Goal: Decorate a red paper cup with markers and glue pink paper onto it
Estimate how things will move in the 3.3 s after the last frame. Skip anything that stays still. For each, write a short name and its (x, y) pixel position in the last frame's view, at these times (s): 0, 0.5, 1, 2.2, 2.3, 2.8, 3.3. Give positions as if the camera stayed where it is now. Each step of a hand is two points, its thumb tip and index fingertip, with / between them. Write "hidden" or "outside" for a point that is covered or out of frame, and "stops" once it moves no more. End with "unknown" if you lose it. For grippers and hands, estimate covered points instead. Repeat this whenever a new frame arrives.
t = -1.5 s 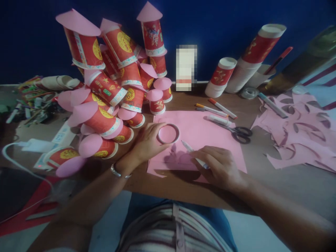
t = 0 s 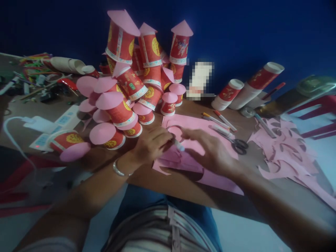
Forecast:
white marker pen: (178, 145) (162, 129) (163, 128) (163, 122) (163, 122) (161, 126) (160, 144)
left hand: (172, 140)/(176, 139) (169, 129)/(167, 128) (168, 127)/(167, 126) (166, 124)/(165, 122) (166, 124)/(165, 122) (163, 126)/(165, 125) (160, 143)/(164, 141)
right hand: (186, 146)/(179, 132) (176, 143)/(168, 123) (177, 142)/(169, 125) (177, 142)/(172, 126) stops

